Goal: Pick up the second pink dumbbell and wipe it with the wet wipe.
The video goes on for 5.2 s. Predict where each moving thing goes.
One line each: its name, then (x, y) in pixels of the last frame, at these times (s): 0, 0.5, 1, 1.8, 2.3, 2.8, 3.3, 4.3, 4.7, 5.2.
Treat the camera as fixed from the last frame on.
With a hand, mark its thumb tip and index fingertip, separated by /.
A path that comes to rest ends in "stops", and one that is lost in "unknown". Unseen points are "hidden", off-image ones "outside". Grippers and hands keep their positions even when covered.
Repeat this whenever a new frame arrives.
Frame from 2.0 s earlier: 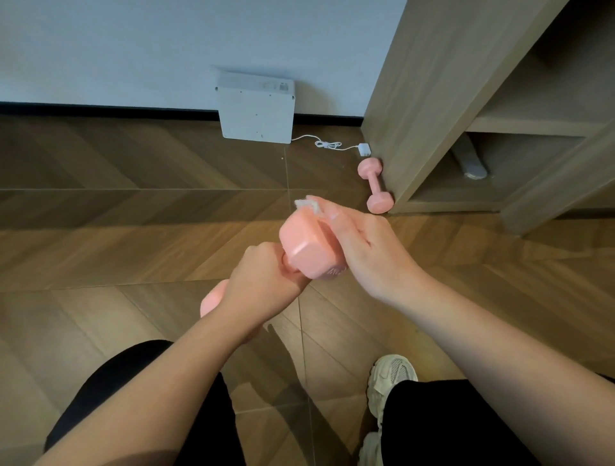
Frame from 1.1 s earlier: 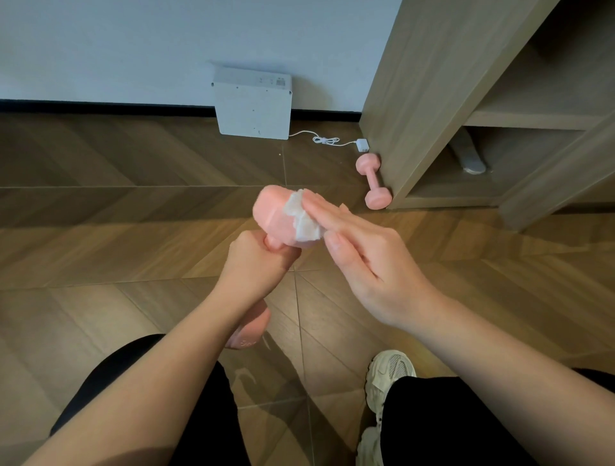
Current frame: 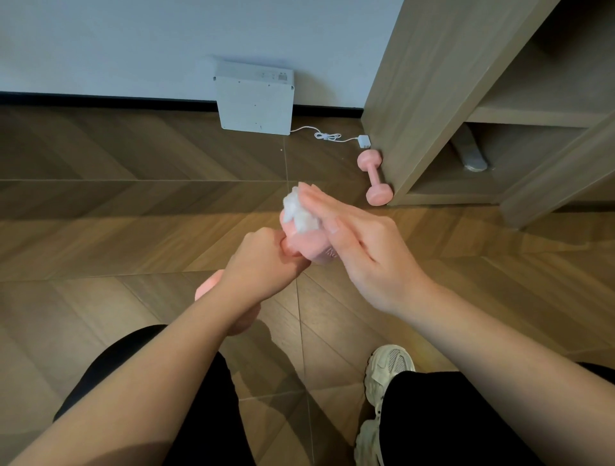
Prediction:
pink dumbbell: (279, 259) (288, 263) (278, 245) (267, 263) (279, 245) (249, 217) (196, 222) (210, 221) (213, 216) (230, 201)
white wet wipe: (299, 210) (311, 201) (313, 210) (314, 204) (347, 219) (343, 228) (262, 218) (273, 239) (296, 215) (298, 192)
left hand: (311, 247)/(291, 261) (320, 261)/(300, 270) (306, 236)/(298, 245) (302, 269)/(279, 276) (281, 251)/(271, 237) (264, 182)/(282, 201) (207, 192)/(197, 213) (227, 196)/(217, 215) (227, 189)/(218, 211) (237, 159)/(238, 182)
right hand: (327, 218)/(304, 195) (338, 199)/(301, 203) (340, 229)/(327, 191) (300, 262)/(298, 213) (313, 240)/(321, 229) (306, 225)/(305, 221) (269, 245)/(260, 204) (269, 263)/(269, 216) (266, 276)/(277, 204) (271, 273)/(286, 190)

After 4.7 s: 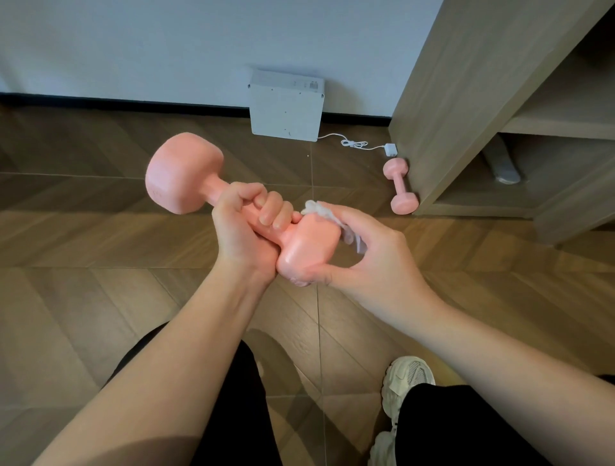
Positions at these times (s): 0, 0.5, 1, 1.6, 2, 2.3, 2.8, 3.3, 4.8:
pink dumbbell: (250, 213) (266, 200) (252, 229) (255, 221) (250, 213) (267, 209) (306, 209) (371, 192) (311, 208)
white wet wipe: (329, 215) (331, 194) (301, 227) (311, 221) (321, 210) (332, 199) (376, 200) (445, 187) (365, 207)
left hand: (264, 188)/(255, 209) (275, 160)/(275, 182) (257, 196)/(248, 214) (264, 193)/(253, 208) (254, 183)/(246, 204) (268, 169)/(273, 190) (312, 177)/(311, 194) (377, 160)/(377, 173) (319, 182)/(314, 201)
right hand: (297, 272)/(310, 204) (301, 270)/(320, 191) (290, 299)/(298, 217) (312, 248)/(308, 211) (300, 255)/(301, 213) (301, 257)/(313, 191) (347, 274)/(367, 191) (421, 257)/(437, 174) (385, 217)/(357, 205)

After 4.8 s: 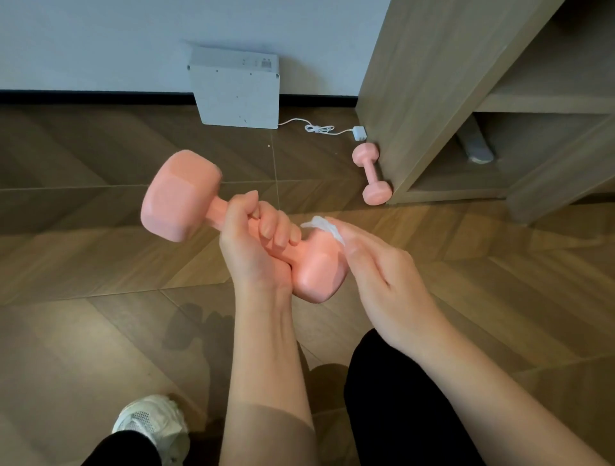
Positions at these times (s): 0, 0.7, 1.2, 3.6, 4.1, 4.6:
pink dumbbell: (255, 233) (268, 222) (249, 242) hidden (244, 239) (242, 248)
white wet wipe: (323, 227) (325, 213) (311, 237) (296, 230) (312, 223) (307, 231)
left hand: (262, 198)/(257, 225) (250, 173)/(263, 194) (241, 207)/(241, 226) unknown
right hand: (349, 238)/(313, 223) (301, 278)/(314, 209) (335, 252)/(313, 219) (327, 244)/(303, 223) (290, 289)/(301, 219) (321, 267)/(311, 228)

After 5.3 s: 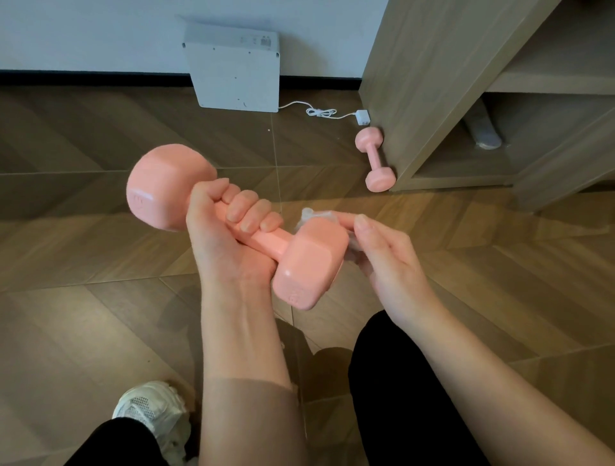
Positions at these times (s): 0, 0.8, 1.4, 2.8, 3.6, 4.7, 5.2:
pink dumbbell: (244, 227) (276, 238) (286, 248) (279, 250) (286, 253) (283, 239) (291, 218)
white wet wipe: (320, 217) (337, 232) (341, 239) (328, 253) (331, 254) (332, 244) (338, 222)
left hand: (236, 183)/(226, 210) (270, 195)/(265, 223) (278, 205)/(274, 228) (265, 198)/(267, 225) (281, 210)/(276, 231) (283, 203)/(275, 225) (281, 172)/(282, 184)
right hand: (352, 217)/(316, 214) (364, 207)/(342, 239) (377, 208)/(346, 246) (359, 234)/(329, 256) (363, 227)/(328, 254) (356, 210)/(337, 252) (322, 280)/(324, 227)

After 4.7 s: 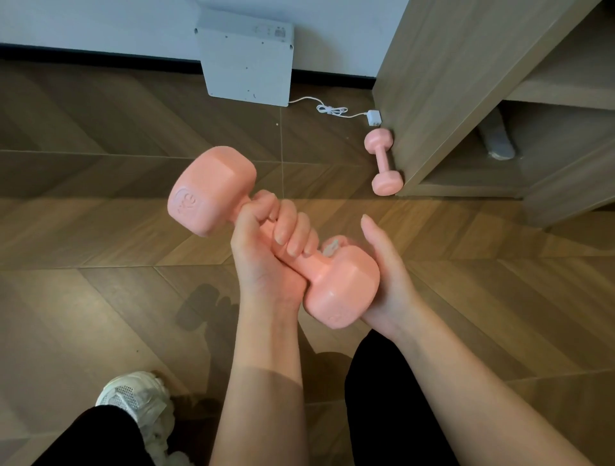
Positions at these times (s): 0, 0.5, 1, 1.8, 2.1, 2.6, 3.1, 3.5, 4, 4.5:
pink dumbbell: (279, 240) (289, 218) (252, 253) (261, 255) (261, 256) (262, 248) (266, 245) (248, 248) (231, 252) (236, 254)
white wet wipe: (331, 249) (338, 226) (295, 267) (298, 274) (318, 276) (324, 249) (314, 254) (320, 249) (315, 241) (308, 240)
left hand: (281, 201)/(270, 225) (282, 169)/(283, 181) (251, 198)/(244, 228) (271, 207)/(260, 236) (266, 206)/(260, 233) (249, 192)/(255, 220) (261, 190)/(257, 214) (234, 199)/(230, 229) (205, 211)/(210, 233) (209, 221)/(214, 241)
right hand: (358, 215)/(335, 258) (316, 287)/(323, 230) (319, 269)/(288, 267) (302, 319)/(289, 282) (312, 322)/(300, 280) (344, 314)/(314, 255) (304, 353)/(308, 262) (336, 290)/(314, 244) (317, 280)/(315, 243) (317, 262)/(315, 243)

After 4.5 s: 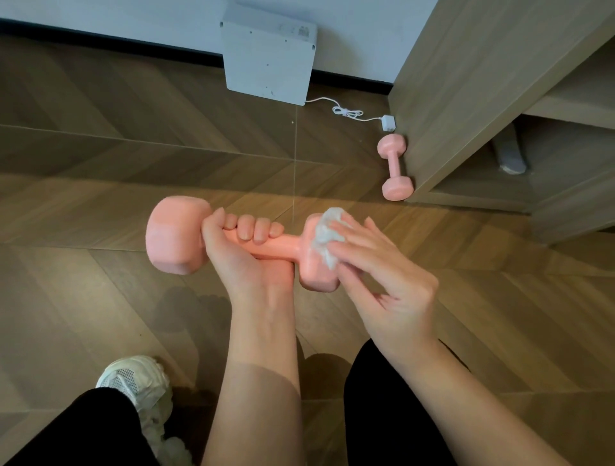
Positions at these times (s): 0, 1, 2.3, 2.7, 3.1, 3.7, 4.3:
pink dumbbell: (255, 243) (313, 242) (366, 192) (344, 160) (354, 174) (357, 174) (324, 160)
white wet wipe: (329, 234) (334, 267) (349, 245) (338, 224) (339, 223) (350, 224) (343, 232)
left hand: (231, 209)/(235, 229) (339, 200)/(332, 210) (315, 209)/(307, 219) (293, 181)/(295, 201) (300, 190)/(305, 207) (301, 189)/(311, 209) (272, 177)/(273, 196)
right hand: (336, 257)/(336, 237) (300, 269)/(301, 264) (356, 248)/(326, 220) (341, 240)/(335, 206) (333, 228)/(332, 209) (342, 231)/(338, 193) (354, 241)/(355, 215)

